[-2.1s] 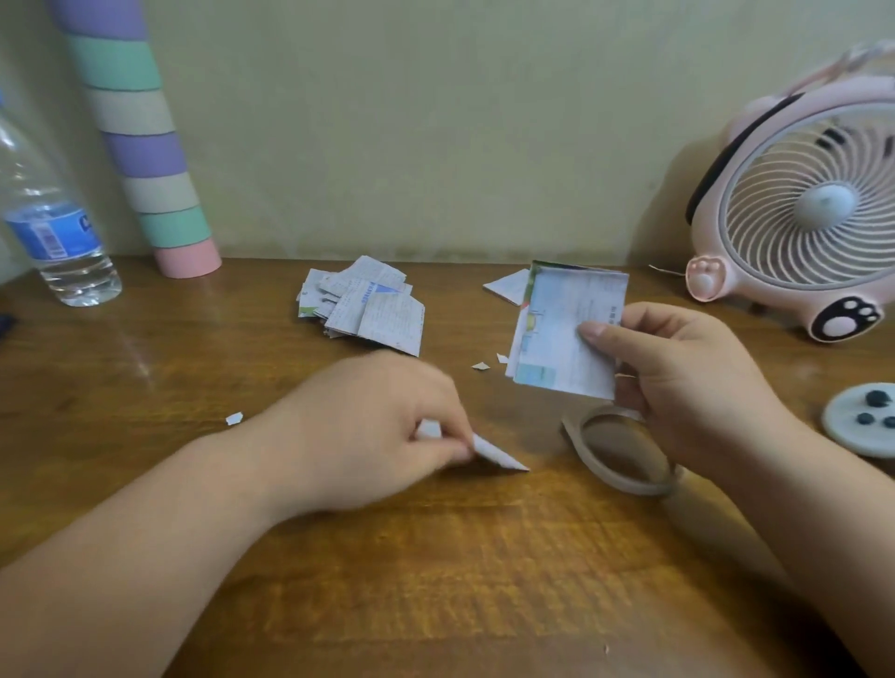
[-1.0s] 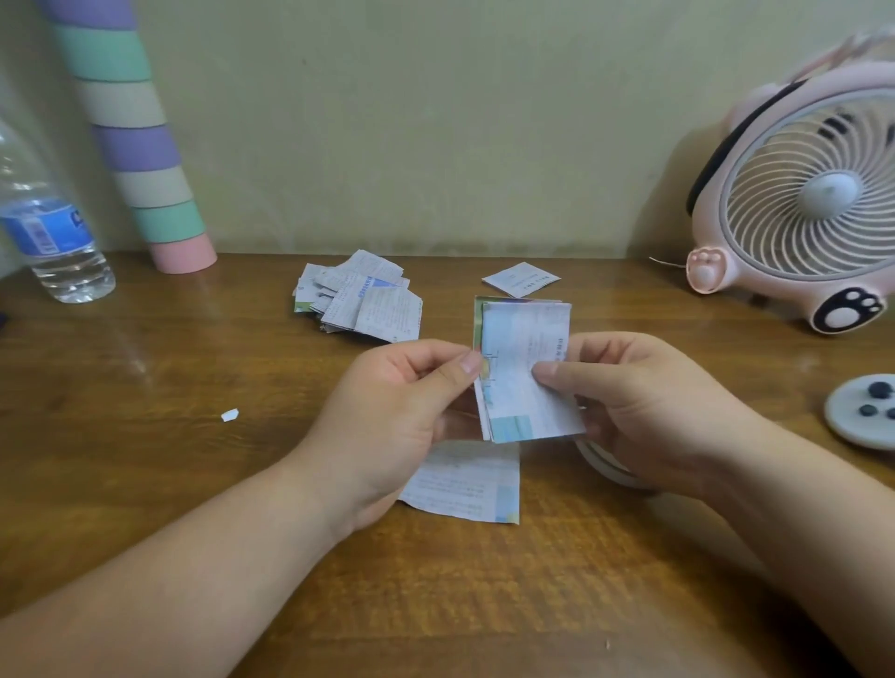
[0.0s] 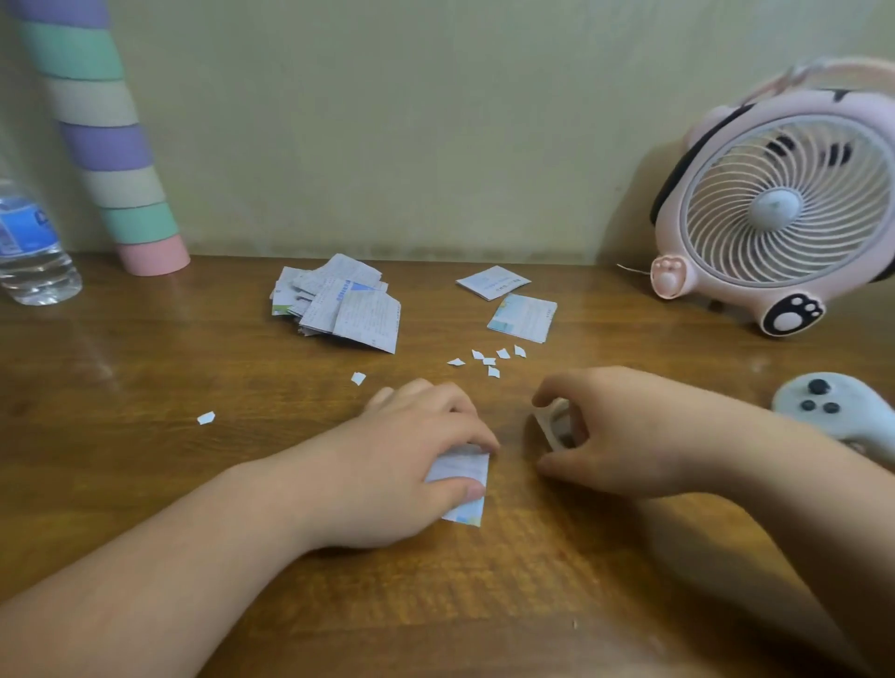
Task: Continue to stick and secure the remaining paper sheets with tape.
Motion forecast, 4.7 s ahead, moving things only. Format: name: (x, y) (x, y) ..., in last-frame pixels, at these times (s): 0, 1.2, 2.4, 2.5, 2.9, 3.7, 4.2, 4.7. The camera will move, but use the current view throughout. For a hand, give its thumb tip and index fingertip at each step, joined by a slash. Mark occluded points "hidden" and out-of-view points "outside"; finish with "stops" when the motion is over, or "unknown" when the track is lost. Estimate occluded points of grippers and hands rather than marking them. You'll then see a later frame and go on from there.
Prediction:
single printed paper sheet: (460, 478) (440, 491) stops
thin white tape roll: (562, 424) (513, 411) (511, 423) (510, 424) (519, 380) (553, 349) (564, 387) hidden
small white piece of tape: hidden hidden (484, 360) (481, 361) (475, 360) (464, 358) (470, 373) (503, 378)
left hand: (491, 477)/(507, 444) (498, 379)/(504, 373) (493, 374)/(497, 352) (490, 371)/(503, 376) (496, 365)/(508, 366) (471, 364)/(475, 377) (482, 389)/(494, 390) (485, 426)/(523, 390)
right hand: (539, 457)/(528, 408) (496, 408)/(487, 374) (487, 382)/(488, 407) (486, 382)/(488, 406) (484, 372)/(482, 361) (512, 375)/(514, 385) (538, 393)/(535, 329) (500, 378)/(507, 410)

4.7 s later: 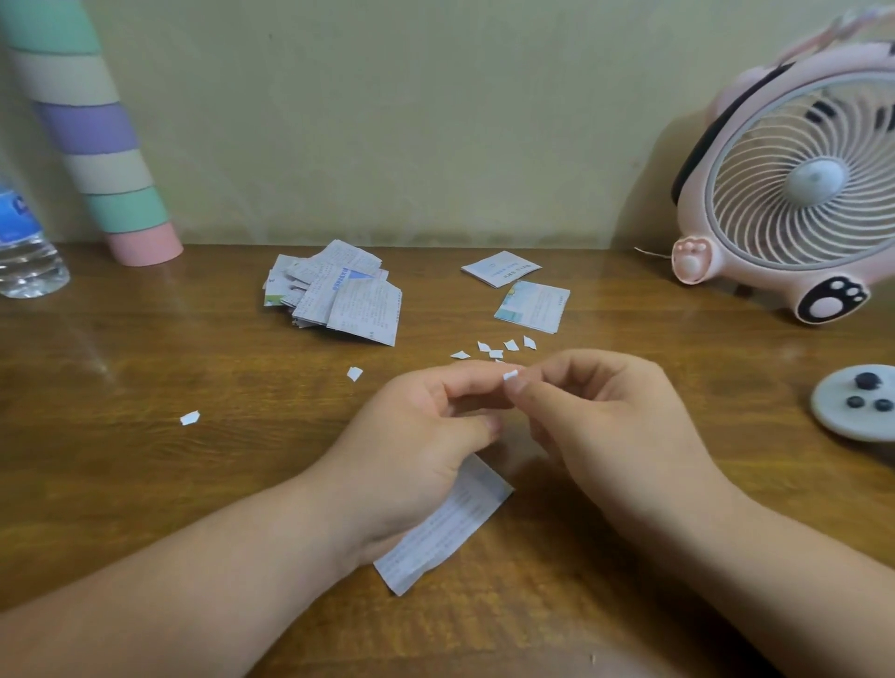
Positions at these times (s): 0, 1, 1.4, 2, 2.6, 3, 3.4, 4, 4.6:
small white piece of tape: (510, 375) (531, 365) (535, 369) (533, 352) (532, 347) (533, 355) (531, 355) (517, 383) (509, 363)
left hand: (491, 428)/(533, 387) (525, 496)/(537, 340) (528, 502)/(544, 343) (522, 500)/(542, 325) (522, 492)/(542, 315) (531, 487)/(541, 321) (535, 486)/(540, 327) (497, 401)/(526, 388) (474, 417)/(512, 369)
right hand: (507, 375)/(515, 411) (534, 370)/(522, 400) (542, 383)/(526, 405) (536, 360)/(531, 400) (528, 351)/(521, 377) (533, 365)/(532, 396) (527, 365)/(532, 391) (514, 390)/(520, 406) (506, 376)/(511, 380)

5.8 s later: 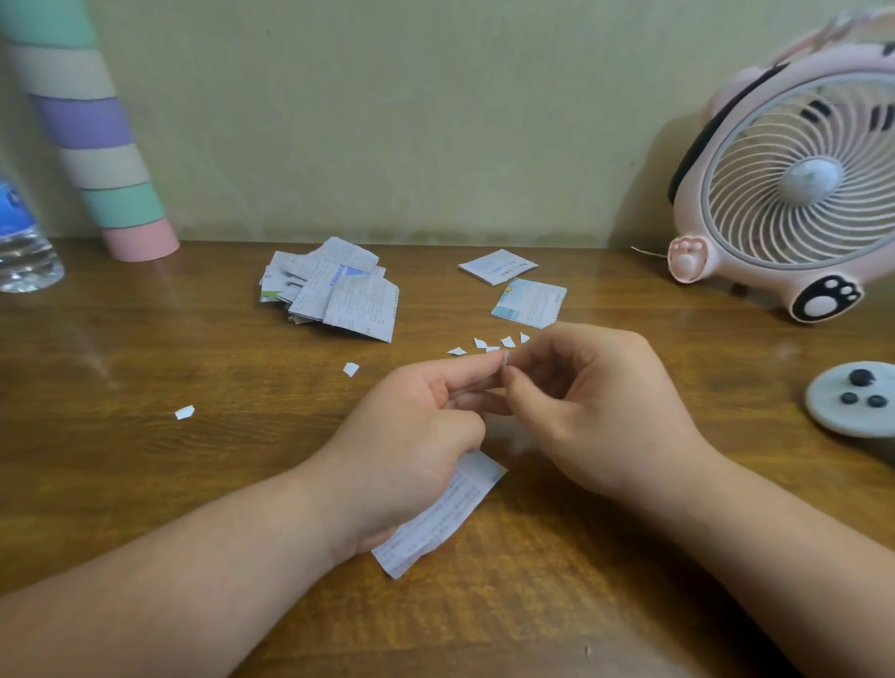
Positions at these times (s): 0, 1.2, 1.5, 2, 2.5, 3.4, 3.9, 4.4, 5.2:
single printed paper sheet: (442, 510) (442, 510) (442, 510) (453, 497) (541, 481) (584, 467) (583, 435) (587, 421) (591, 448)
small white piece of tape: (505, 359) (515, 406) stops
left hand: (453, 440)/(506, 361) (419, 322)/(464, 368) (371, 305)/(426, 351) (459, 377)/(448, 338) (486, 414)/(487, 345) (507, 417)/(518, 362) (493, 428)/(527, 390) (512, 422)/(533, 397) (501, 399)/(525, 379)
right hand: (505, 370)/(503, 377) (553, 356)/(519, 332) (480, 406)/(499, 410) (476, 467)/(477, 407) (499, 403)/(516, 416) (519, 406)/(526, 434) (524, 387)/(504, 409) (526, 393)/(509, 413) (533, 387)/(510, 414)

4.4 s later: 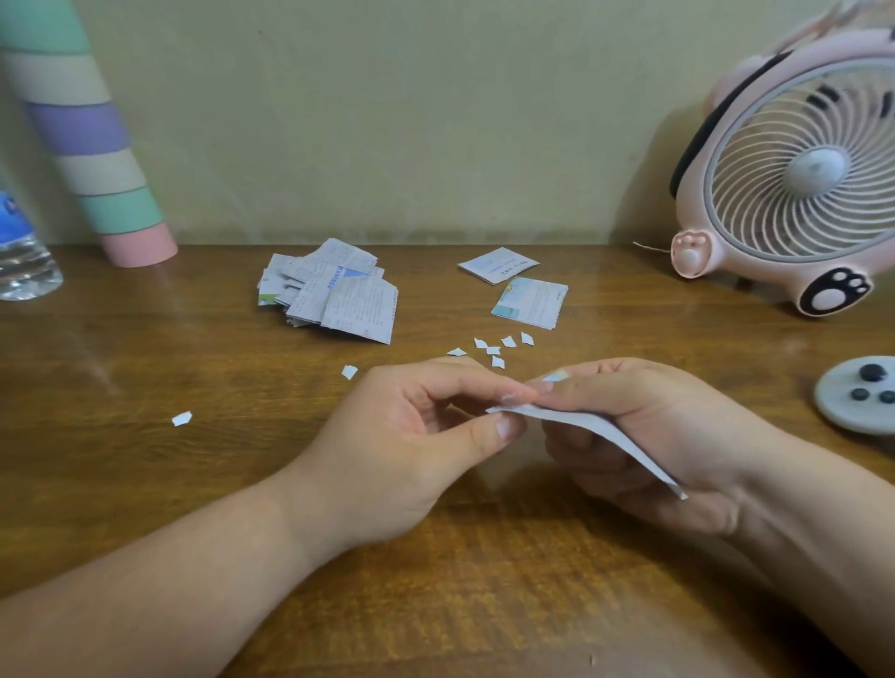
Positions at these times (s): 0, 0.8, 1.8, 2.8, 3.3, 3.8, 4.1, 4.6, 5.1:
single printed paper sheet: (587, 424) (592, 452) (551, 412) (563, 429) (571, 411) (543, 408) (506, 380) (472, 434) (523, 440)
left hand: (511, 425)/(533, 399) (500, 401)/(524, 380) (508, 402)/(497, 429) (512, 429)/(514, 464) (487, 451)/(551, 423) (466, 402)/(531, 402) (457, 338)/(481, 334) (486, 391)/(476, 283) (467, 396)/(475, 303)
right hand: (526, 394)/(508, 415) (531, 389)/(509, 416) (573, 371)/(531, 342) (530, 443)/(528, 416) (528, 401)/(532, 408) (518, 388)/(527, 399) (535, 364)/(536, 376) (527, 455)/(502, 352) (523, 404)/(524, 368)

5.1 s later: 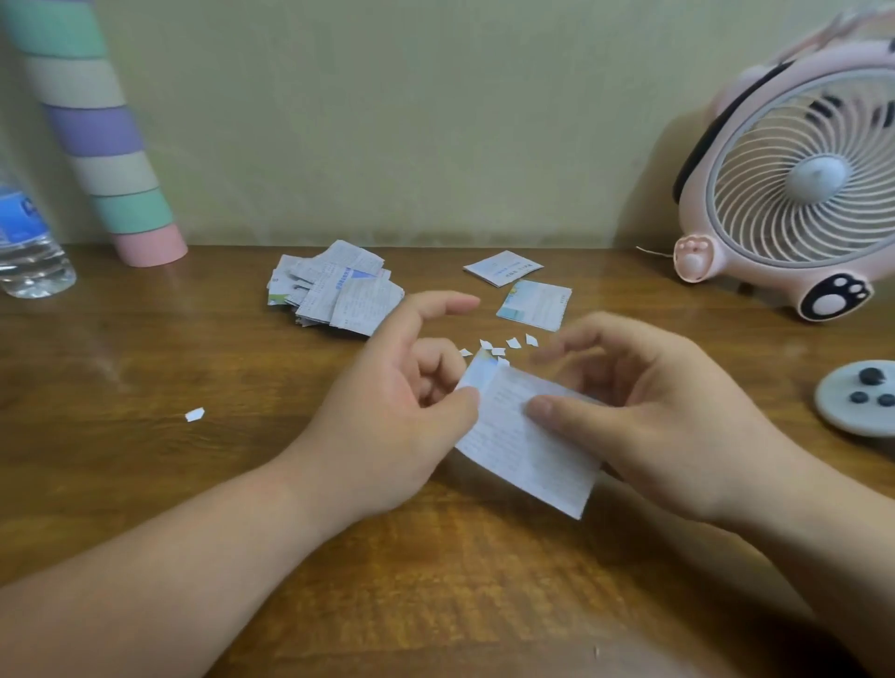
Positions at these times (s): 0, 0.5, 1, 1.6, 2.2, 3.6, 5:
single printed paper sheet: (531, 436) (532, 507) (517, 480) stops
thin white tape roll: (619, 438) (619, 438) (614, 407) (558, 402) (539, 414) (571, 377) hidden
left hand: (475, 394)/(484, 304) (548, 396)/(523, 475) (537, 423)/(523, 434) (524, 404)/(505, 349) (522, 403)/(529, 367) (502, 391)/(505, 395) (494, 411)/(523, 397)
right hand: (530, 403)/(531, 368) (515, 446)/(534, 448) (575, 393)/(588, 336) (561, 411)/(548, 298) (545, 423)/(527, 310) (506, 409)/(527, 447) (499, 397)/(515, 429)

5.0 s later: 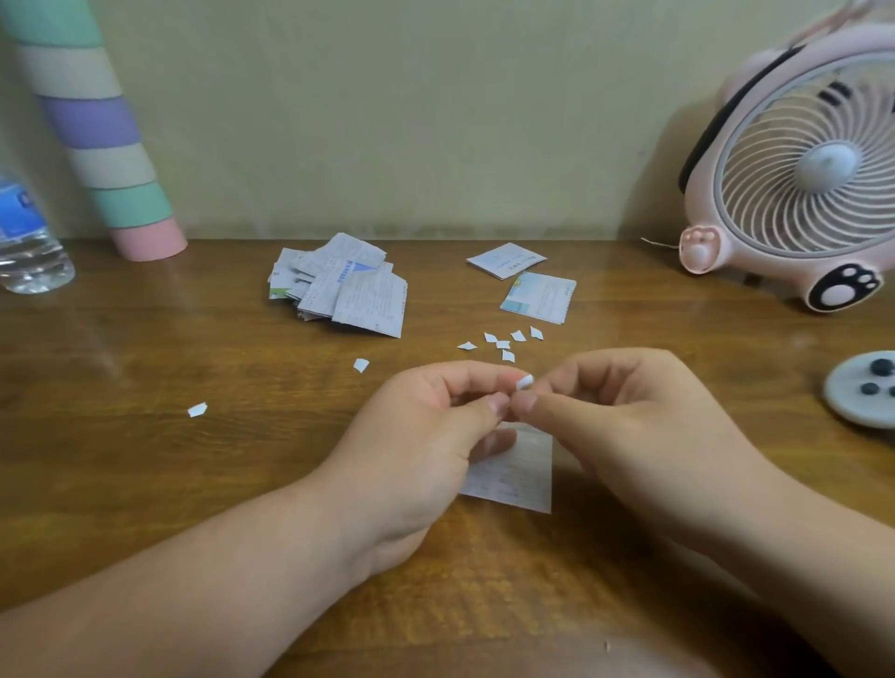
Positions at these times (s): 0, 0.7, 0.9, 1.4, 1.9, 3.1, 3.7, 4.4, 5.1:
small white piece of tape: (524, 382) (548, 371) (549, 368) (550, 367) (551, 367) (554, 366) (551, 366) (540, 385) (506, 380)
left hand: (501, 404)/(530, 390) (518, 434)/(551, 367) (514, 434)/(547, 358) (517, 440)/(553, 362) (524, 443)/(554, 361) (535, 444)/(563, 365) (533, 447)/(556, 360) (537, 407)/(549, 387) (503, 391)/(509, 389)
right hand: (507, 390)/(523, 422) (548, 377)/(546, 399) (541, 374)/(544, 395) (547, 372)/(546, 397) (547, 373)/(540, 395) (552, 373)/(540, 399) (545, 371)/(541, 396) (541, 397)/(550, 421) (567, 318)/(593, 386)

